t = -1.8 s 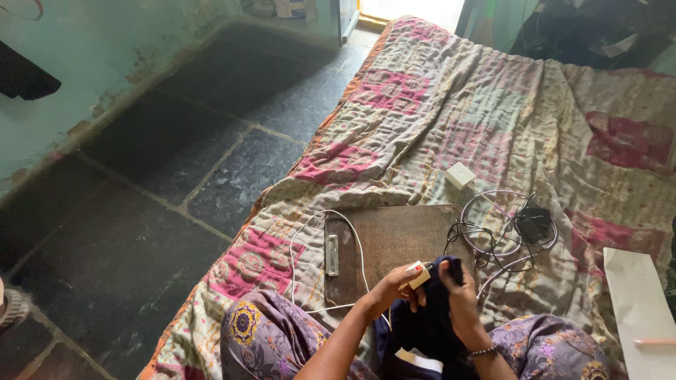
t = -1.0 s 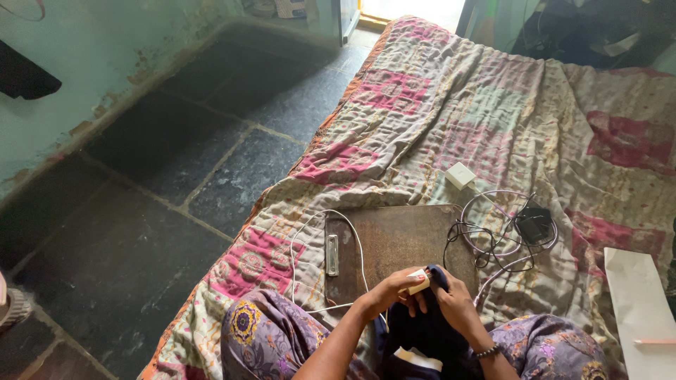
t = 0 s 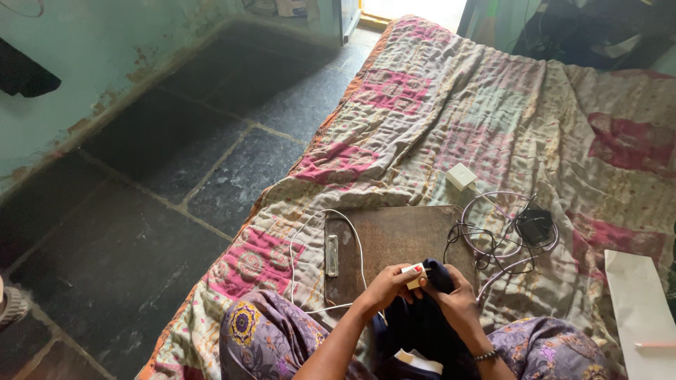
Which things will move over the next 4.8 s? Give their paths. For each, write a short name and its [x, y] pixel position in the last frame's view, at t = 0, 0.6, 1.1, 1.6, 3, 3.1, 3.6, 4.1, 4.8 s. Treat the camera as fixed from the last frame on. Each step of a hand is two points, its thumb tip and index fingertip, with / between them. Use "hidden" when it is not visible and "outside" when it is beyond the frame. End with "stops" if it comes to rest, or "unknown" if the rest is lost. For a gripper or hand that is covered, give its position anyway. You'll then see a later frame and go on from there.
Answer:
left hand: [418, 267]/[424, 280] [413, 262]/[423, 277] [417, 265]/[423, 269] [421, 268]/[426, 275] [428, 279]/[439, 266] [428, 281]/[437, 266] [418, 267]/[420, 251] stops
right hand: [422, 282]/[426, 274] [428, 272]/[429, 270] [431, 274]/[428, 273] [432, 273]/[427, 278] [442, 267]/[440, 273] [442, 268]/[440, 273] [428, 275]/[422, 268] [417, 285]/[418, 271] [424, 282]/[426, 277]

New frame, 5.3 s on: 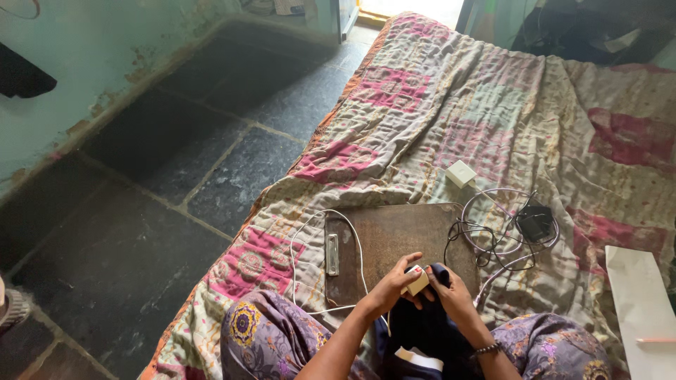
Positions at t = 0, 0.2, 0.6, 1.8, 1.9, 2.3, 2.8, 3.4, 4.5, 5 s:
white charger with white cable: [417, 281] [418, 285] [415, 276] [413, 279] [413, 279] [413, 279] [411, 279] [416, 279] [403, 261] [412, 266]
left hand: [420, 270]/[421, 255] [420, 271]/[423, 259] [417, 266]/[417, 250] [418, 270]/[416, 252] [419, 270]/[416, 252] [416, 269]/[416, 254] [413, 269]/[414, 255] [416, 267]/[416, 253] [410, 259]/[412, 247] [419, 267]/[411, 248]
right hand: [428, 273]/[425, 275] [430, 276]/[425, 276] [461, 259]/[452, 275] [417, 288]/[418, 280] [417, 289]/[417, 281] [414, 285]/[421, 274] [417, 286]/[422, 288] [431, 272]/[433, 271] [441, 262]/[429, 267] [411, 287]/[420, 256]

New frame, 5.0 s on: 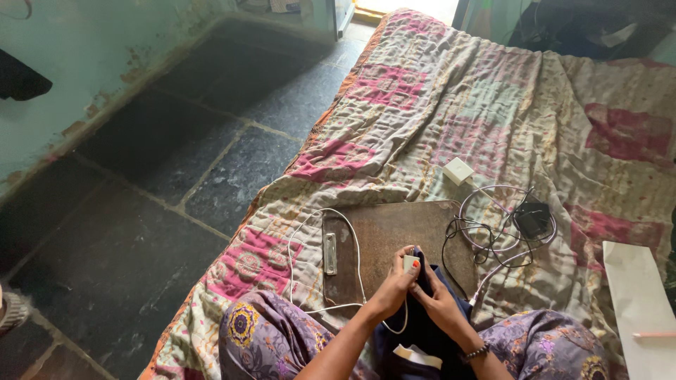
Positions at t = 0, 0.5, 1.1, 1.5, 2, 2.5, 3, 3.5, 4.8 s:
white charger with white cable: [411, 264] [414, 270] [409, 253] [398, 253] [394, 244] [379, 236] [364, 225] [364, 226] [358, 226]
left hand: [418, 265]/[411, 247] [422, 267]/[411, 247] [404, 254]/[402, 242] [397, 259]/[390, 254] [398, 258]/[382, 239] [410, 263]/[410, 266] [368, 232]/[379, 233] [380, 240]/[391, 240] [372, 233]/[381, 231]
right hand: [410, 285]/[420, 255] [411, 286]/[410, 271] [416, 274]/[408, 286] [412, 277]/[404, 283] [411, 279]/[405, 289] [419, 274]/[410, 277] [424, 274]/[423, 288] [420, 275]/[416, 288] [417, 280]/[411, 290]

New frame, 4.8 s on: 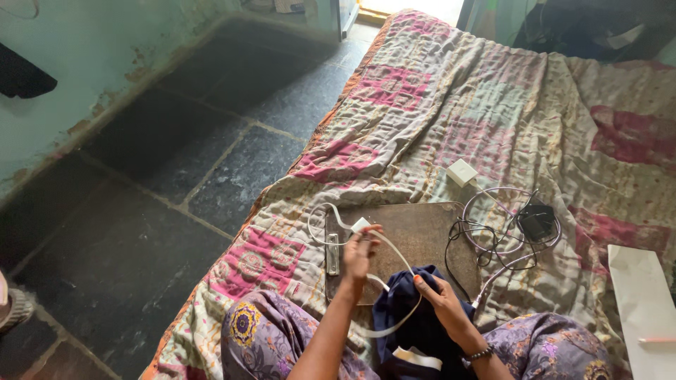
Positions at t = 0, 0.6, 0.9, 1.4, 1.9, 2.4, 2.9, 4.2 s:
white charger with white cable: [360, 226] [363, 228] [360, 228] [359, 229] [360, 228] [360, 229] [361, 230] [363, 256]
left hand: [373, 233]/[383, 231] [376, 237]/[384, 235] [390, 243]/[398, 244] [389, 242]/[397, 241] [378, 235]/[390, 236] [402, 253]/[411, 254] [403, 252]/[405, 253] [372, 262]/[358, 237]
right hand: [419, 280]/[412, 290] [421, 278]/[415, 287] [420, 277]/[415, 285] [420, 275]/[416, 285] [418, 275]/[414, 287] [418, 276]/[413, 281] [442, 264]/[432, 270] [443, 258]/[439, 269]

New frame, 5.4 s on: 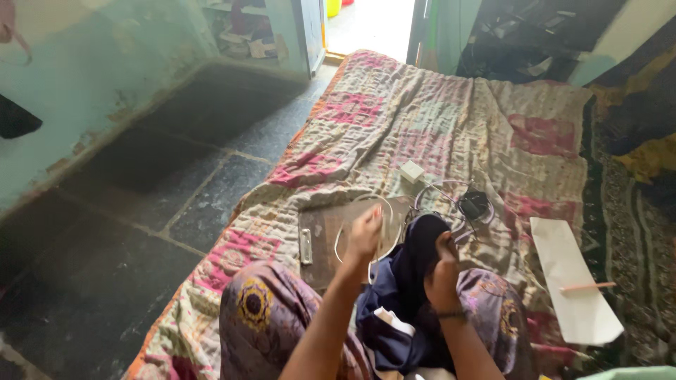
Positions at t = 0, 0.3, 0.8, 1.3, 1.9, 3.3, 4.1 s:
white charger with white cable: [374, 224] [383, 258] [390, 282] [393, 278] [404, 280] stops
dark navy cloth with white label: [405, 291] [413, 311] [419, 318] [418, 318] [416, 322] stops
left hand: [381, 209]/[390, 209] [387, 251]/[389, 253] [397, 276]/[380, 262] [398, 270]/[378, 253] [398, 254]/[390, 241] [400, 253]/[388, 244] [402, 257]/[387, 244]
right hand: [438, 242]/[437, 236] [391, 279]/[394, 253] [397, 296]/[397, 268] [403, 288]/[403, 270] [410, 274]/[404, 279] stops

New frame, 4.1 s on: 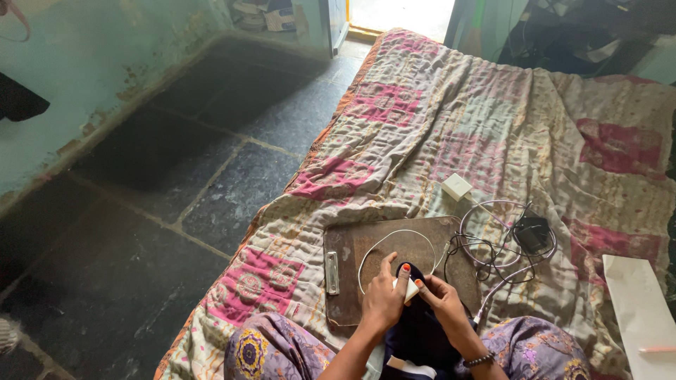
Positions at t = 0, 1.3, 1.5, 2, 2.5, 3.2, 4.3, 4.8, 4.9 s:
white charger with white cable: [410, 289] [413, 292] [412, 290] [408, 273] [413, 280] [398, 276] [408, 284] [397, 264] [401, 268]
left hand: [408, 267]/[393, 252] [414, 268]/[396, 249] [410, 266]/[392, 249] [419, 277]/[408, 262] [424, 287]/[407, 256] [408, 278]/[397, 259] [413, 284]/[399, 253] [402, 271]/[391, 251] [403, 271]/[395, 252]
right hand: [418, 284]/[411, 284] [435, 272]/[416, 286] [422, 281]/[411, 285] [440, 272]/[432, 271] [429, 275]/[421, 279] [408, 294]/[412, 271] [422, 281]/[419, 277] [411, 288]/[409, 276] [407, 291]/[412, 272]

